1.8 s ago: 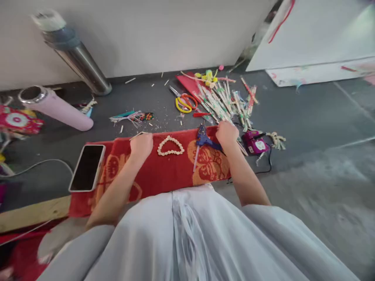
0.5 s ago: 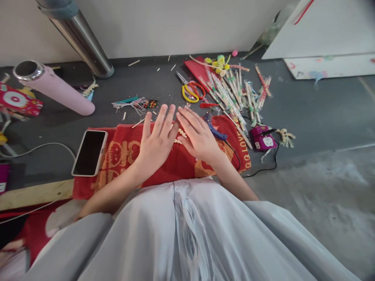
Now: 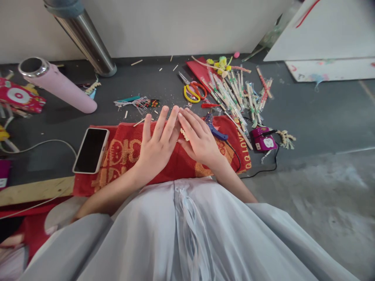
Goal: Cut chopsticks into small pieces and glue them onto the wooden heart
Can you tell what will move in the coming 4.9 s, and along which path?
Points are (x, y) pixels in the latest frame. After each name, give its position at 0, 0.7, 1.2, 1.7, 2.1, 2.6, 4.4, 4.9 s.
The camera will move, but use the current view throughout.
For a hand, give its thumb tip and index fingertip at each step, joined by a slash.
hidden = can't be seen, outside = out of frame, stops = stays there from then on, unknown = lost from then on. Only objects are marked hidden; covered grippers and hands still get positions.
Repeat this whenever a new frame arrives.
spool of red thread: hidden hidden hidden hidden hidden hidden (50, 125) (63, 116)
left hand: (172, 139)/(184, 118) (173, 143)/(183, 126) (169, 148)/(171, 135) (144, 145)/(143, 137) (153, 150)/(153, 143) (156, 153)/(157, 147) (59, 127)/(34, 129) (75, 125)/(56, 114)
right hand: (178, 139)/(172, 115) (180, 140)/(176, 118) (193, 135)/(186, 125) (191, 137)/(184, 131) (189, 140)/(184, 134) (186, 142)/(182, 139) (190, 143)/(189, 145) (193, 142)/(190, 145)

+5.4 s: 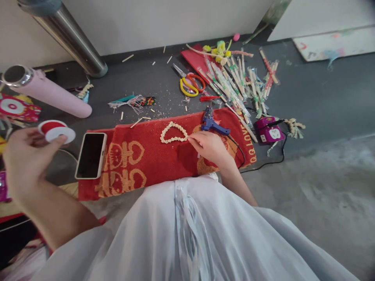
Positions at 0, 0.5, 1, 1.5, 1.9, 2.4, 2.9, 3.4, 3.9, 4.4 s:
spool of red thread: (56, 132) (144, 151) (129, 134) (102, 111) (101, 113) (102, 115) (99, 114) stops
left hand: (70, 138)/(47, 133) (149, 164)/(138, 144) (139, 142)/(119, 130) (110, 118)/(91, 107) (110, 116)/(91, 111) (109, 118)/(97, 106) (183, 143)/(182, 147) (166, 134)/(164, 138) (171, 138)/(168, 141) (173, 141)/(172, 142)
right hand: (189, 140)/(187, 143) (146, 178)/(136, 133) (161, 149)/(162, 157) (171, 154)/(172, 163) (190, 157)/(188, 164) (202, 147)/(200, 154) (196, 146)/(196, 154) (217, 139)/(213, 143) (232, 143)/(228, 145) (213, 129)/(217, 120)

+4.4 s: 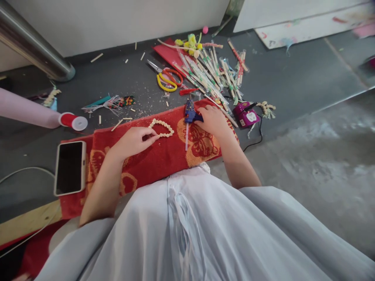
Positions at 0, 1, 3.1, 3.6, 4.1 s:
scissors with red and yellow handles: (165, 77) (163, 77) hidden (192, 140) hidden
left hand: (157, 138)/(157, 140) (155, 137)/(157, 140) (144, 136)/(144, 140) (141, 126)/(142, 129) (144, 128)/(144, 131)
right hand: (196, 121)/(198, 113) (174, 90)/(177, 85) unknown

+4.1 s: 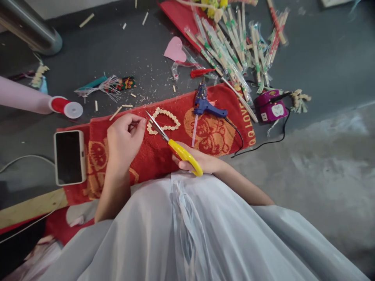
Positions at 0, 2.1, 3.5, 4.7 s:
left hand: (144, 121)/(144, 124) (141, 137)/(145, 139) (136, 140)/(136, 131) (152, 128)/(150, 136)

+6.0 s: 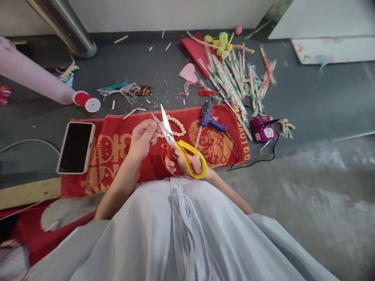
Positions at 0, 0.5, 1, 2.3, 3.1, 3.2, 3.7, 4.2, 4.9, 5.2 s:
scissors with red and yellow handles: (176, 146) (178, 144) (180, 142) (181, 142) (180, 141) (180, 141) (214, 118) (204, 87) (176, 77) (174, 78)
left hand: (158, 124)/(156, 134) (154, 121)/(160, 135) (160, 133)/(153, 145) (159, 137)/(147, 149) (165, 142)/(150, 153) (163, 141)/(149, 152) (153, 139)/(144, 151) (113, 90)/(116, 103) (130, 103)/(130, 114) (134, 105)/(134, 114)

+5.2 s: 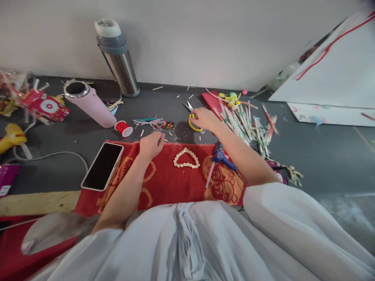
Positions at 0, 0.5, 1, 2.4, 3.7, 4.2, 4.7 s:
left hand: (163, 136)/(160, 143) (173, 142)/(170, 146) unknown
right hand: (189, 120)/(193, 116) (184, 122)/(178, 136) (190, 152)/(185, 148) (219, 189)/(214, 181) (199, 194)/(197, 191) (198, 193)/(196, 191) (205, 189)/(202, 186)

